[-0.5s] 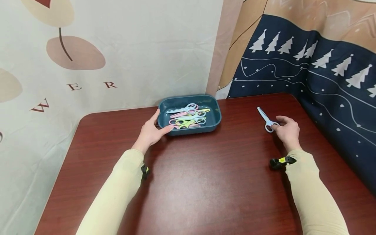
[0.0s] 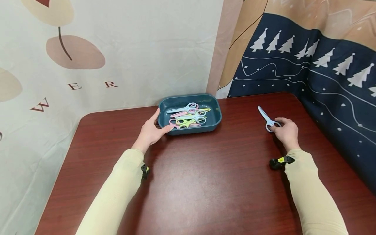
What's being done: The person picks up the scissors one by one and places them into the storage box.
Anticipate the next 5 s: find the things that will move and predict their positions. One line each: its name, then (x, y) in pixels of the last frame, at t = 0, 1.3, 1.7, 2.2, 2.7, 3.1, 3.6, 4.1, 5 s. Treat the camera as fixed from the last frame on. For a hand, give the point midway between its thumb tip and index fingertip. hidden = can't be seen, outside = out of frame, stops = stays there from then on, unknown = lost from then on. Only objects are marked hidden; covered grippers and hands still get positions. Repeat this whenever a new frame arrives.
light blue scissors: (267, 119) (266, 118) (263, 116) (256, 116) (249, 116) (248, 113) (246, 110) (243, 107) (229, 102)
right hand: (269, 123) (271, 119) (267, 119) (261, 114) (254, 113) (253, 110) (252, 107) (249, 104) (235, 98)

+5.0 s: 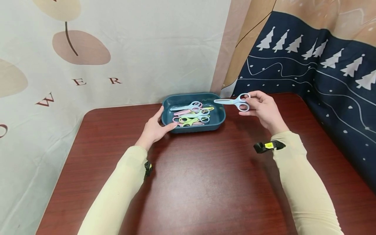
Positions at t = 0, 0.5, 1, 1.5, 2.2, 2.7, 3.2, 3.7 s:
light blue scissors: (234, 102) (227, 101) (220, 99) (212, 99) (203, 102) (197, 107) (193, 112) (192, 115)
right hand: (240, 98) (232, 97) (225, 95) (216, 94) (207, 96) (201, 99) (196, 103) (195, 108)

